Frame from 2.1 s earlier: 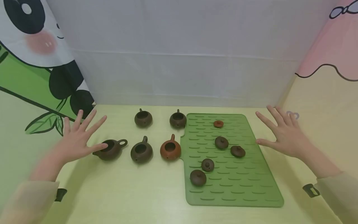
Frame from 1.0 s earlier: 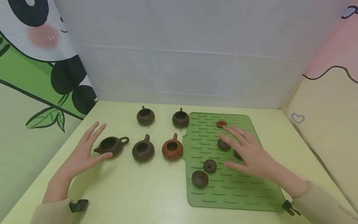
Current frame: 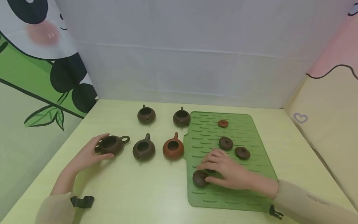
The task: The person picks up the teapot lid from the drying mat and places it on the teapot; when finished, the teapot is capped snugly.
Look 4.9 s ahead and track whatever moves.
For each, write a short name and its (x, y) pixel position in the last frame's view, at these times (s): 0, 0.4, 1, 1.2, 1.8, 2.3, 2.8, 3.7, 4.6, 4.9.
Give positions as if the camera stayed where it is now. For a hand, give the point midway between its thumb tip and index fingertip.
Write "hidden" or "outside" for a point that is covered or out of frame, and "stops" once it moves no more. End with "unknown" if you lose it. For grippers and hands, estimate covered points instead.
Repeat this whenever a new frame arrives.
large dark brown teapot lid: (200, 179) (201, 179) (201, 178) (199, 175) (172, 141) (141, 125) (117, 127) (108, 141) (110, 146) (110, 145)
left hand: (108, 144) (106, 144) (105, 144) (101, 144) (98, 146) (99, 147) stops
right hand: (196, 173) (197, 176) (197, 175) (194, 172) (169, 139) (137, 123) (112, 125) (103, 137) (103, 141) (103, 141)

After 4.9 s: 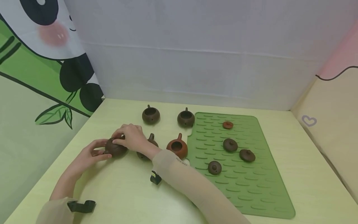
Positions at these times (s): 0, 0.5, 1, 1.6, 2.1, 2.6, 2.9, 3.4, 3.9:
dark brown knobbed teapot lid: (215, 167) (215, 167) (215, 167) (215, 167) (215, 166) (214, 167) (214, 167) (214, 167) (207, 160)
left hand: (106, 146) (106, 146) (107, 147) (107, 147) (107, 143) (118, 133) (135, 142) (140, 147) (141, 148)
right hand: (108, 139) (114, 133) (154, 133) (200, 150) (209, 165) (209, 167) (209, 167) (209, 167) (202, 160)

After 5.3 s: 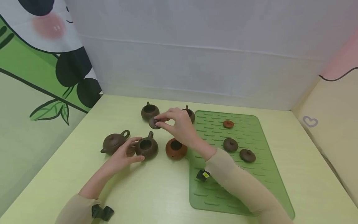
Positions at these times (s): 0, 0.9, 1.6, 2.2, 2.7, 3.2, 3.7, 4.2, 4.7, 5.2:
dark brown knobbed teapot lid: (156, 123) (146, 140) (146, 146) stops
left hand: (139, 146) (139, 145) (139, 146) (139, 146) (140, 146) (140, 147) (140, 147) (139, 147) (138, 139) (165, 143)
right hand: (151, 121) (140, 138) (140, 143) (141, 141) (160, 131) (188, 115) (212, 114) (222, 119) (223, 122) (223, 123)

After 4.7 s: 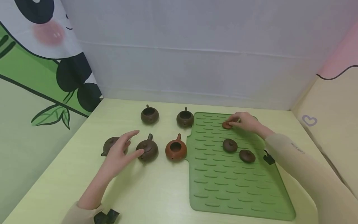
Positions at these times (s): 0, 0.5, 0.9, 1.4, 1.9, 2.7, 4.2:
small red clay teapot lid: (227, 125) (227, 125) (227, 125) (226, 125) (224, 117) (194, 120) (176, 148)
left hand: (138, 141) (164, 145) (167, 148) (166, 148) stops
right hand: (223, 123) (223, 124) (223, 124) (223, 123) (220, 116) (191, 119) (172, 146)

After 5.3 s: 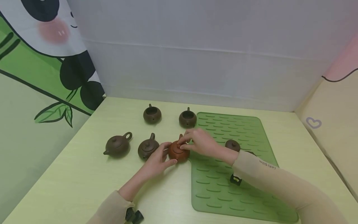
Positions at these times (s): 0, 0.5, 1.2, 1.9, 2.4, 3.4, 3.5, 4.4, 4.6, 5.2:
dark brown teapot lid: (250, 158) (250, 158) (250, 158) (250, 157) (250, 158) (250, 157) (250, 157) (251, 147) (248, 141) (226, 122)
left hand: (170, 150) (169, 150) (168, 150) (154, 121) (145, 103) (146, 111) stops
right hand: (174, 146) (177, 144) (219, 132) (246, 154) (245, 155) (245, 153) (246, 153) (246, 144) (243, 138) (221, 119)

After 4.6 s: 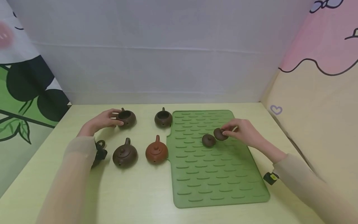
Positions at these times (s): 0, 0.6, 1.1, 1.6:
dark brown teapot lid: (221, 134) (199, 118) (182, 110) (174, 108)
right hand: (217, 132) (195, 116) (178, 108) (170, 106)

